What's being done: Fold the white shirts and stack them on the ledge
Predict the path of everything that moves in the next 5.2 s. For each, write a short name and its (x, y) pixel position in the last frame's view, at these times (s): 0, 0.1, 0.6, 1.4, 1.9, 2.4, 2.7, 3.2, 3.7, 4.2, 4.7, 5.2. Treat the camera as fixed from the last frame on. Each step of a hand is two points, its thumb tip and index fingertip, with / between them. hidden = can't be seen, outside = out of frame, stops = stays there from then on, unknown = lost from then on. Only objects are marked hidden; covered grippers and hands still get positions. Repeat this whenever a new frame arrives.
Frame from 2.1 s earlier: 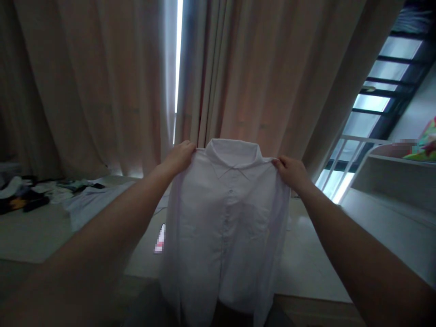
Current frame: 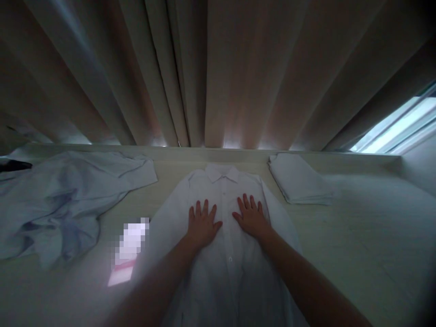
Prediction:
white button-up shirt: (228, 234) (228, 233) (227, 237) (227, 266) (229, 259) (236, 257) (234, 257) (231, 262) (235, 265) (237, 264) (233, 263) (233, 263)
left hand: (222, 223)/(216, 205) (222, 222)/(217, 204) (222, 221)/(217, 205) (172, 306)/(171, 278) outside/(216, 291) (211, 302)/(207, 270) (193, 301)/(192, 270) (174, 301)/(178, 273) (216, 319)/(215, 286) unknown
right hand: (234, 213)/(239, 199) (235, 212)/(239, 198) (236, 211)/(239, 198) (305, 281)/(304, 258) (267, 295)/(270, 264) (270, 275)/(269, 248) (272, 280)/(272, 252) (272, 310)/(266, 275) (258, 307)/(256, 270) (265, 321)/(260, 282) (279, 306)/(275, 273) (269, 296)/(267, 263)

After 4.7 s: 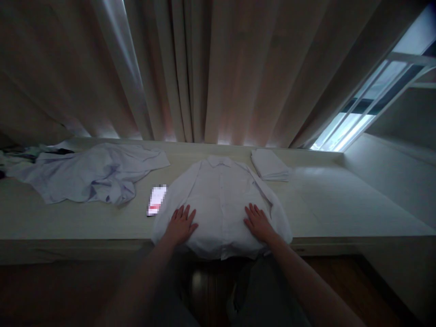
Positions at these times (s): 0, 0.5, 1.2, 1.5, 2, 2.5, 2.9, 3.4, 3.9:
left hand: (196, 225)/(195, 211) (200, 218)/(197, 207) (210, 210)/(206, 198) unknown
right hand: (246, 221)/(246, 209) (241, 216)/(242, 204) (240, 202)/(244, 191) (240, 200)/(245, 191) unknown

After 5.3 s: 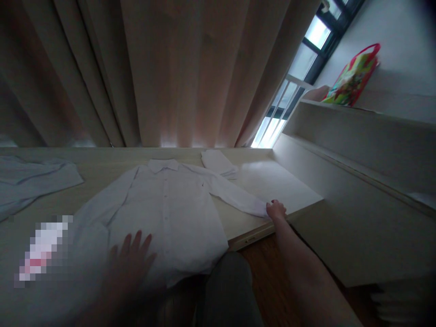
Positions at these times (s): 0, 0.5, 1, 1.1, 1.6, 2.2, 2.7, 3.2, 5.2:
white button-up shirt: (166, 213) (165, 214) (158, 222) (156, 223) (152, 227) (159, 224) (159, 226) (150, 227) (146, 219)
left hand: (151, 255)/(150, 237) (151, 255)/(150, 238) (151, 257)/(150, 239) (150, 255)/(148, 240) (112, 250)/(110, 243) (110, 260)/(109, 245) (142, 267)/(143, 247) (122, 298)/(119, 267) outside
right hand: (268, 203)/(273, 202) (268, 205)/(270, 207) (221, 143)/(223, 136) (182, 160)/(182, 153) (138, 252)/(135, 239) (195, 228)/(200, 216) (178, 230)/(182, 214) (150, 247)/(152, 229) (151, 248)/(152, 230)

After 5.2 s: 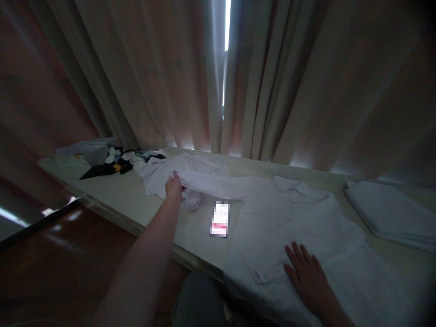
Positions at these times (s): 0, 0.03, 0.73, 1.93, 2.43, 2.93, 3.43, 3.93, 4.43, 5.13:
white button-up shirt: (300, 240) (299, 239) (297, 236) (309, 256) (309, 258) (300, 251) (293, 237) (299, 238) (301, 241) (304, 246)
left hand: (179, 174)/(180, 175) (177, 171)/(178, 172) (189, 174)/(187, 173) (276, 249)/(277, 240) (266, 253)/(264, 247) (263, 230)/(262, 223) (278, 218)/(271, 205) (284, 232)/(278, 215) unknown
right hand: (286, 269)/(287, 249) (286, 268)/(287, 249) (286, 267)/(286, 248) (382, 287)/(362, 274) (394, 305)/(384, 308) (342, 263)/(339, 251) (305, 230)/(310, 218) (318, 241)/(319, 225) unknown

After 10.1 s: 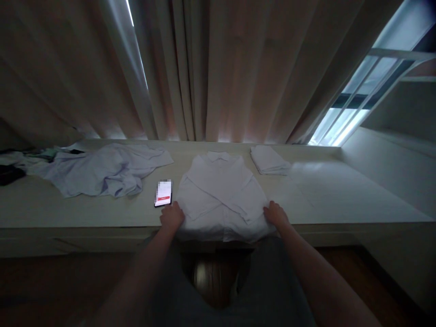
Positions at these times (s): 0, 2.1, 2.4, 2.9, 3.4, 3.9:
white button-up shirt: (220, 194) (219, 174) (219, 173) (219, 173) (218, 170) (219, 166)
left hand: (181, 210)/(176, 207) (192, 164)/(188, 160) (192, 157)/(191, 160) (190, 158)/(188, 159) (191, 150)/(186, 149) (214, 170)/(213, 164)
right hand: (266, 208)/(270, 207) (248, 165)/(248, 162) (249, 160)/(248, 160) (248, 161)/(250, 163) (251, 155)/(253, 155) (229, 168)/(229, 162)

